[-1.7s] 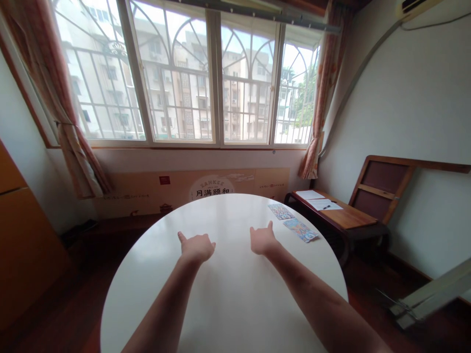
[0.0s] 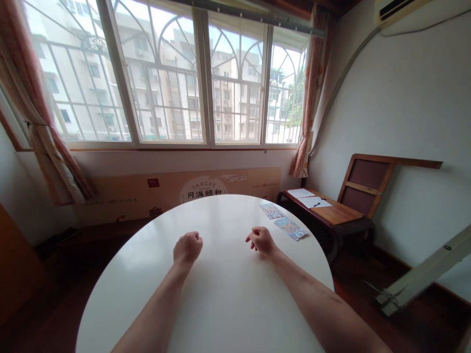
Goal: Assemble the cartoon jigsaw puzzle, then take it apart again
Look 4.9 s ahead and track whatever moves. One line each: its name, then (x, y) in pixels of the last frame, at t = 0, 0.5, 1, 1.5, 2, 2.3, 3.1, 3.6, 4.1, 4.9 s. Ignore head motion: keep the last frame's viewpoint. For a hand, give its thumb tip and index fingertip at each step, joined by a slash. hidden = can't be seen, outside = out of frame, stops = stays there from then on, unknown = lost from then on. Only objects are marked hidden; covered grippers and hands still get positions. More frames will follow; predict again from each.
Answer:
cartoon jigsaw puzzle: (271, 211) (271, 211) (271, 211) (271, 211) (271, 211) (271, 211) (271, 211) (271, 211) (261, 213) (249, 216)
left hand: (196, 239)/(199, 245) (198, 238)/(200, 247) (198, 235)/(200, 249) (201, 231)/(203, 245) (199, 232)/(202, 244) (193, 241)/(197, 238) (196, 240)/(201, 239) stops
right hand: (251, 237)/(251, 242) (242, 237)/(244, 237) (251, 227)/(249, 234) (253, 222)/(258, 240) (250, 225)/(249, 225) (254, 233)/(252, 229) (262, 233)/(259, 231) (273, 205)/(274, 203) unknown

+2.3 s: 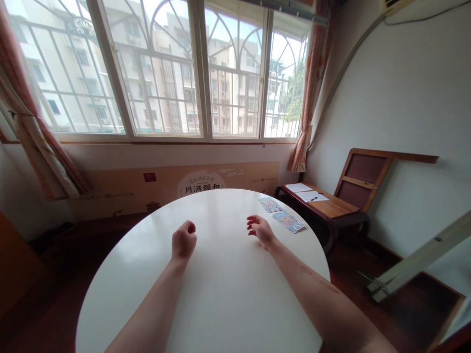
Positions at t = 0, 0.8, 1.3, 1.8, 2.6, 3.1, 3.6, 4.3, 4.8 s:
cartoon jigsaw puzzle: (270, 204) (270, 204) (270, 204) (260, 207) (246, 210) (219, 256) (223, 263) stops
cartoon picture card: (289, 222) (289, 222) (289, 222) (289, 222) (289, 222) (289, 222) (289, 222) (290, 221) (253, 282)
left hand: (191, 235)/(194, 232) (194, 233)/(199, 233) (197, 234)/(201, 235) (197, 235)/(201, 235) (195, 232)/(194, 236) (192, 228)/(192, 232) (185, 237)/(186, 234) (209, 257)/(215, 245) (217, 293)/(228, 252)
right hand: (252, 227)/(250, 222) (260, 226)/(257, 224) (270, 199)/(272, 197) unknown

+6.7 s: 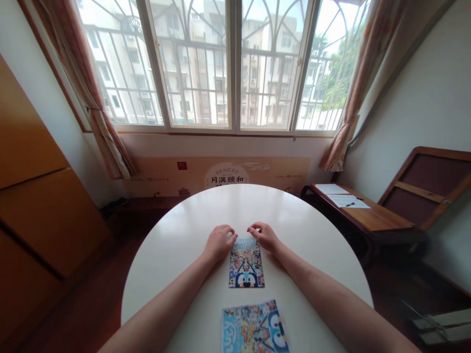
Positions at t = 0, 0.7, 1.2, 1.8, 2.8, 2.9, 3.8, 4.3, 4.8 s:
small jigsaw piece: hidden hidden hidden hidden hidden hidden hidden (238, 240) (227, 230)
left hand: (236, 234)/(235, 234) (231, 231)/(231, 234) (233, 236)/(234, 238) (236, 243)/(235, 243) (230, 236)/(233, 237) (226, 235)/(229, 236) (238, 242)/(239, 242) (237, 240)/(239, 241) (224, 231)/(225, 230)
right hand: (249, 228)/(248, 232) (251, 224)/(249, 231) (253, 226)/(251, 233) (250, 240)/(246, 239) (248, 247)/(241, 244) (248, 247)/(241, 244) (251, 250)/(245, 245) stops

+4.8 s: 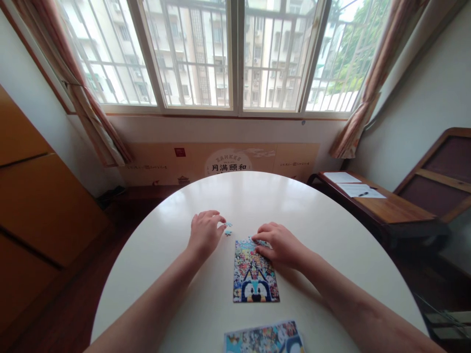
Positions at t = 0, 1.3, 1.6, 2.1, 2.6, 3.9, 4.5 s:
small jigsaw piece: hidden hidden (248, 238) (250, 239) (227, 228) hidden hidden
small jigsaw piece: hidden hidden hidden hidden hidden (253, 239) (232, 224)
left hand: (224, 225)/(226, 225) (246, 243)/(246, 239) (246, 243)/(246, 237) (247, 238)/(249, 239) (225, 226)/(226, 227) (248, 242)/(250, 240) (228, 225)/(229, 227)
right hand: (257, 249)/(251, 243) (258, 251)/(253, 247) (258, 251)/(253, 247) (259, 251)/(252, 247) (260, 253)/(254, 248) (266, 254)/(260, 251) (265, 254)/(259, 251)

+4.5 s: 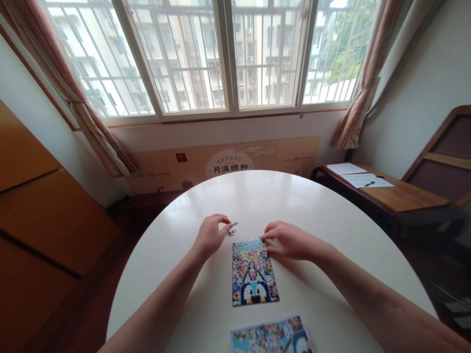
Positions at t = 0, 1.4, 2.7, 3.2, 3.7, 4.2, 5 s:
left hand: (230, 225)/(230, 228) (242, 242)/(245, 237) (247, 253)/(245, 246) (254, 252)/(257, 239) (263, 258)/(264, 252) (263, 256)/(264, 251) (263, 256)/(265, 248)
right hand: (268, 252)/(262, 250) (269, 236)/(269, 233) (271, 232)/(268, 229) (269, 232)/(267, 228) (269, 234)/(265, 231) (271, 234)/(264, 230) (272, 238)/(263, 233)

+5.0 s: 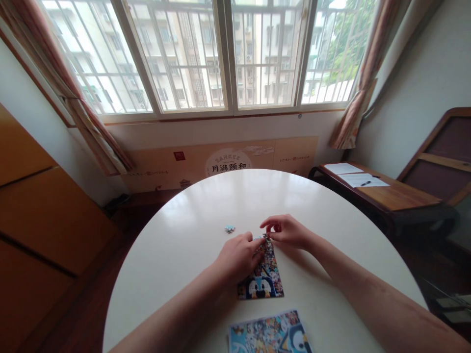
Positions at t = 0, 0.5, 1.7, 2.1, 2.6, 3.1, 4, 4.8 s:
small jigsaw piece: (266, 234) (266, 235) (266, 235) (265, 234) (266, 230) (258, 227) (257, 227) (261, 232)
small jigsaw piece: hidden hidden hidden (266, 238) (266, 236) (257, 233) (245, 228) (223, 232)
left hand: (261, 253)/(264, 245) (260, 254)/(265, 242) (261, 254)/(267, 244) (261, 253)/(266, 245) (261, 254)/(266, 248) (253, 233)/(253, 235) (241, 226)/(241, 230) (219, 229)/(217, 234)
right hand: (270, 235)/(261, 230) (270, 235)/(261, 232) (268, 235)/(261, 229) (269, 233)/(262, 224) (268, 231)/(263, 221) (259, 228)/(258, 220) (259, 228)/(258, 219) (274, 228)/(265, 228)

